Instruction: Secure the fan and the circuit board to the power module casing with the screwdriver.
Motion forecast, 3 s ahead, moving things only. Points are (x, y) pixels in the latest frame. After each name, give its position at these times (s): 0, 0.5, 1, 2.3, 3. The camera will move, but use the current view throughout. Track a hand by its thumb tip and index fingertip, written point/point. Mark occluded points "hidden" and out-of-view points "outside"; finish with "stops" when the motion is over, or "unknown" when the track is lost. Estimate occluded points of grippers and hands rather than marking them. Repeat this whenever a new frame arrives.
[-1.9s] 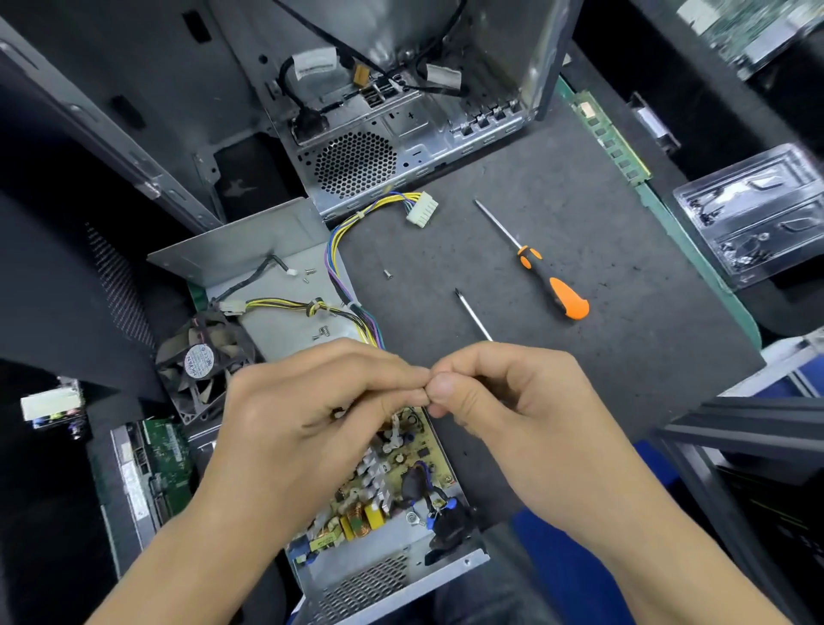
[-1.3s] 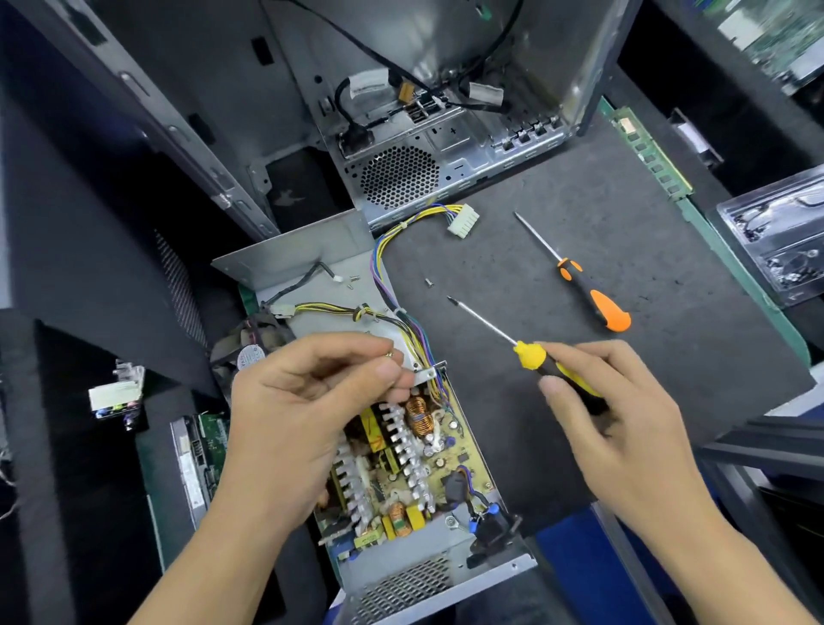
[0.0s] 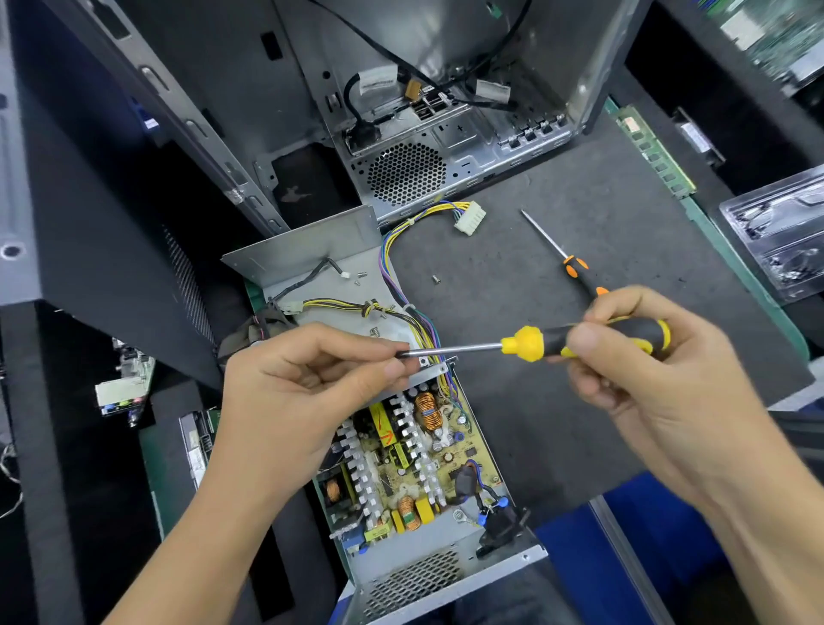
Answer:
yellow and black screwdriver: (528, 344) (550, 326) (604, 326) (508, 363) (479, 362)
power supply casing with circuit board: (406, 477) (406, 477) (406, 477) (418, 477) (416, 493)
small silver screw: (399, 354) (430, 362) (473, 357) hidden hidden
left hand: (397, 371)/(392, 356) (434, 367)/(429, 337) (449, 392)/(430, 325) (407, 380)/(426, 364) (522, 399)/(490, 299)
right hand: (572, 348)/(587, 329) (532, 317)/(517, 318) (571, 315)/(584, 317) (478, 364)/(486, 374) (469, 366)/(477, 353)

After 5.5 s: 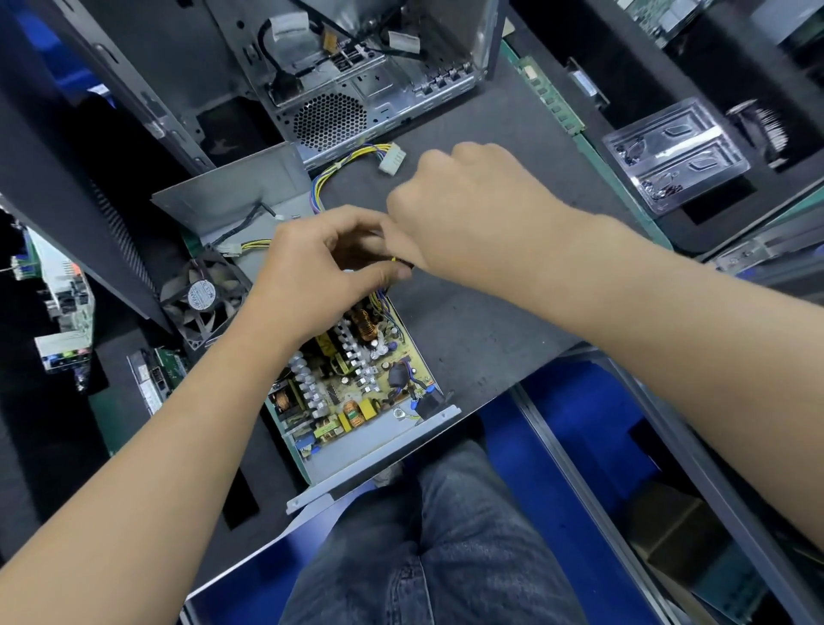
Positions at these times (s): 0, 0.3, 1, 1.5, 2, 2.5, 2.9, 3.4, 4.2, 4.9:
yellow and black screwdriver: (399, 262) (400, 263) (462, 295) (455, 295) (447, 305) (455, 312) (508, 246) (499, 235) (458, 306) (451, 301)
power supply casing with circuit board: (350, 376) (350, 376) (339, 379) (381, 353) (383, 351) stops
left hand: (402, 279)/(400, 238) (352, 259)/(388, 224) (327, 299)/(321, 285) (359, 264)/(356, 262) (303, 272)/(311, 261) (319, 250)/(327, 245) (344, 242)/(346, 239) (350, 238)/(351, 238) (219, 294)/(203, 285) (292, 363)/(300, 377)
right hand: (388, 204)/(411, 199) (356, 222)/(396, 216) (430, 364)/(474, 367) (460, 374)/(500, 339) (469, 376)/(495, 341) (465, 378)/(485, 362) (481, 288)/(503, 311) (471, 273)/(474, 294) (461, 372)/(505, 344) (465, 375)/(499, 334)

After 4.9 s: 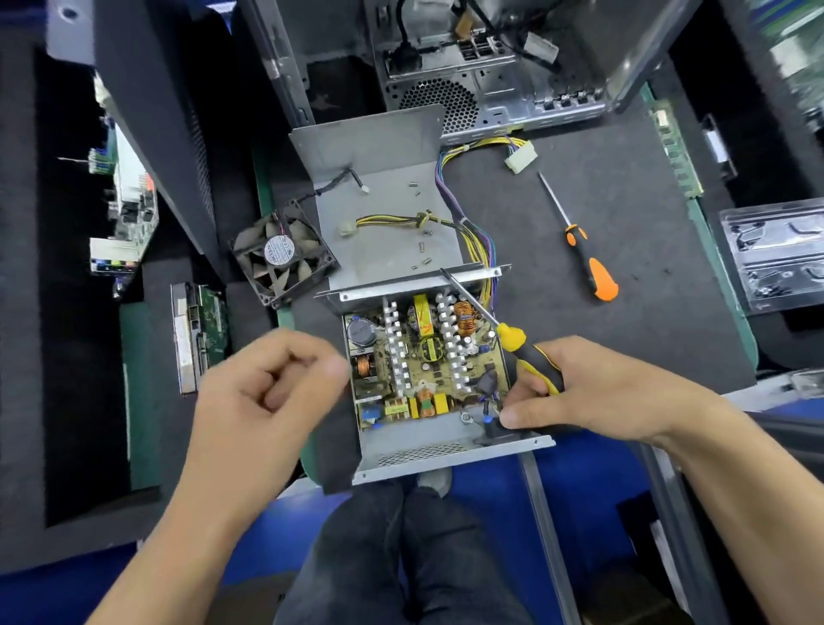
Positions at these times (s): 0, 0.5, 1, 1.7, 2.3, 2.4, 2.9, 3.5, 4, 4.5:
yellow and black screwdriver: (511, 338) (495, 357) (501, 360) (507, 361) (646, 345) (672, 339) (644, 253) (614, 246) (619, 246) (623, 238)
power supply casing with circuit board: (427, 367) (425, 370) (426, 373) (425, 372) (453, 370) (467, 386) (443, 421) (429, 392) (423, 372) (412, 355)
left hand: (339, 359)/(340, 373) (459, 451)/(461, 436) (447, 445)/(466, 434) (442, 509)/(465, 485) (499, 452)/(453, 474) (505, 445)/(472, 466) (472, 418)/(466, 420) (454, 376)/(450, 383) (454, 358)/(443, 348) (430, 347)/(428, 341)
right hand: (500, 419)/(553, 390) (485, 442)/(533, 425) (487, 436)/(509, 424) (489, 437)/(534, 430) (573, 425)/(611, 426) (575, 426)/(643, 426) (546, 327)/(619, 364) (528, 321)/(581, 344) (517, 344)/(565, 337) (505, 316)/(578, 314)

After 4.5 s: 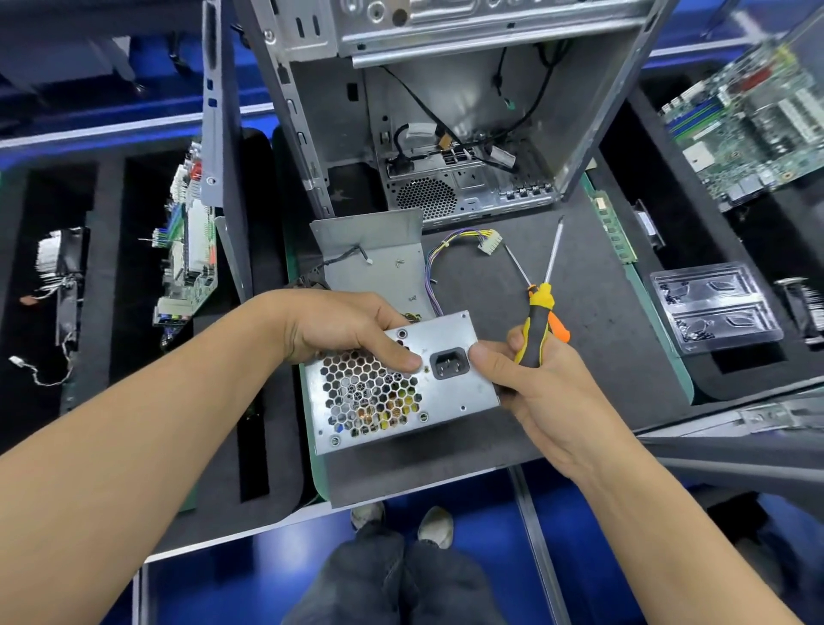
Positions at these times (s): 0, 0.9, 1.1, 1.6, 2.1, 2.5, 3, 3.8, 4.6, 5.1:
yellow and black screwdriver: (542, 298) (540, 307) (540, 310) (545, 300) (527, 274) (577, 263) (514, 366) (522, 356) (480, 352) (526, 330)
power supply casing with circuit board: (400, 379) (419, 399) (426, 401) (427, 400) (423, 400) (423, 400) (423, 400) (418, 404) (409, 399) (408, 398)
left hand: (414, 374)/(416, 374) (445, 304)/(450, 323) (451, 313)/(462, 342) (455, 296)/(450, 349) (425, 292)/(441, 352) (424, 290)/(442, 324) (409, 304)/(435, 289) (465, 363)/(431, 383) (460, 358)/(419, 370) (461, 355)/(426, 372)
right hand: (467, 352)/(518, 350) (480, 359)/(519, 365) (484, 359)/(522, 371) (489, 340)/(526, 362) (430, 339)/(458, 337) (515, 324)/(528, 333) (488, 374)/(495, 373) (490, 366)/(526, 385) (488, 372)/(527, 374) (484, 370)/(520, 369)

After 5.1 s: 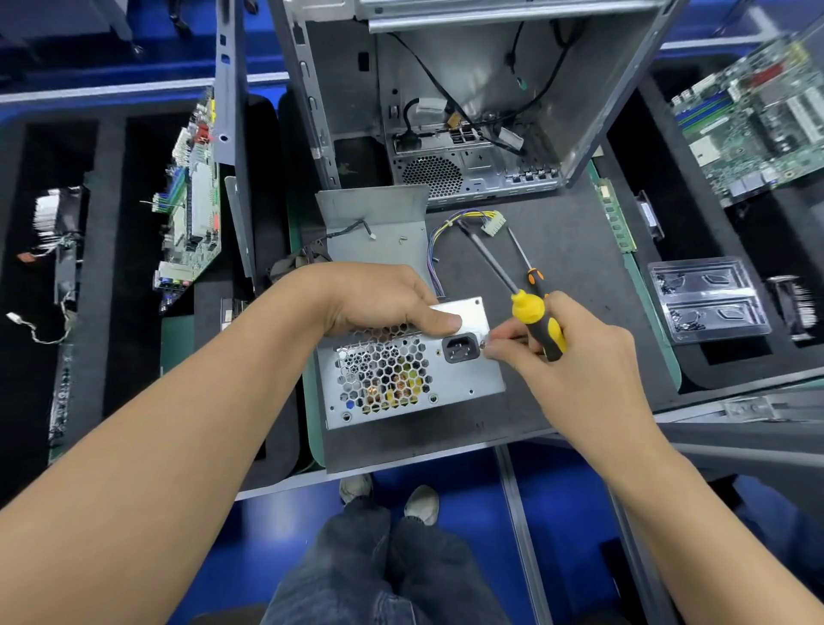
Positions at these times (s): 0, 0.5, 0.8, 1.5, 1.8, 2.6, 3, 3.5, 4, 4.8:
yellow and black screwdriver: (527, 307) (507, 310) (509, 303) (592, 261) (609, 295) (576, 303) (553, 281) (542, 274) (541, 304) (532, 302)
right hand: (483, 344)/(518, 343) (490, 338)/(521, 344) (494, 334)/(530, 350) (643, 256)/(641, 257) (696, 224)/(662, 253) (627, 245)/(602, 275) (509, 277)/(538, 235) (498, 275)/(520, 256) (530, 263)/(553, 269) (513, 271)/(526, 266)

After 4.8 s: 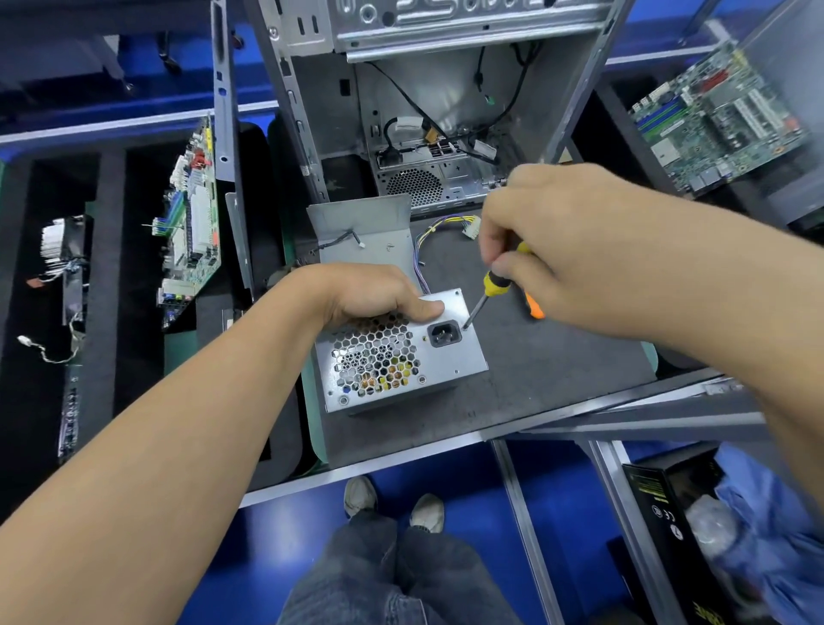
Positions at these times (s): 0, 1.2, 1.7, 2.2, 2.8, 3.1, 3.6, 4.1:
yellow and black screwdriver: (497, 282) (499, 283) (510, 259) (493, 282) (498, 283) (498, 268) (499, 276) (493, 279)
left hand: (442, 318)/(416, 338) (439, 317)/(401, 324) (440, 315)/(404, 317) (442, 314)/(416, 335) (440, 312)/(421, 333) (440, 313)/(421, 335) (439, 314)/(415, 330) (438, 316)/(410, 332)
right hand: (479, 257)/(489, 252) (487, 258)/(496, 255) (469, 271)/(493, 257) (474, 249)/(501, 238) (504, 269)/(491, 261) (466, 285)/(488, 254) (500, 275)/(485, 259) (480, 257)/(489, 260)

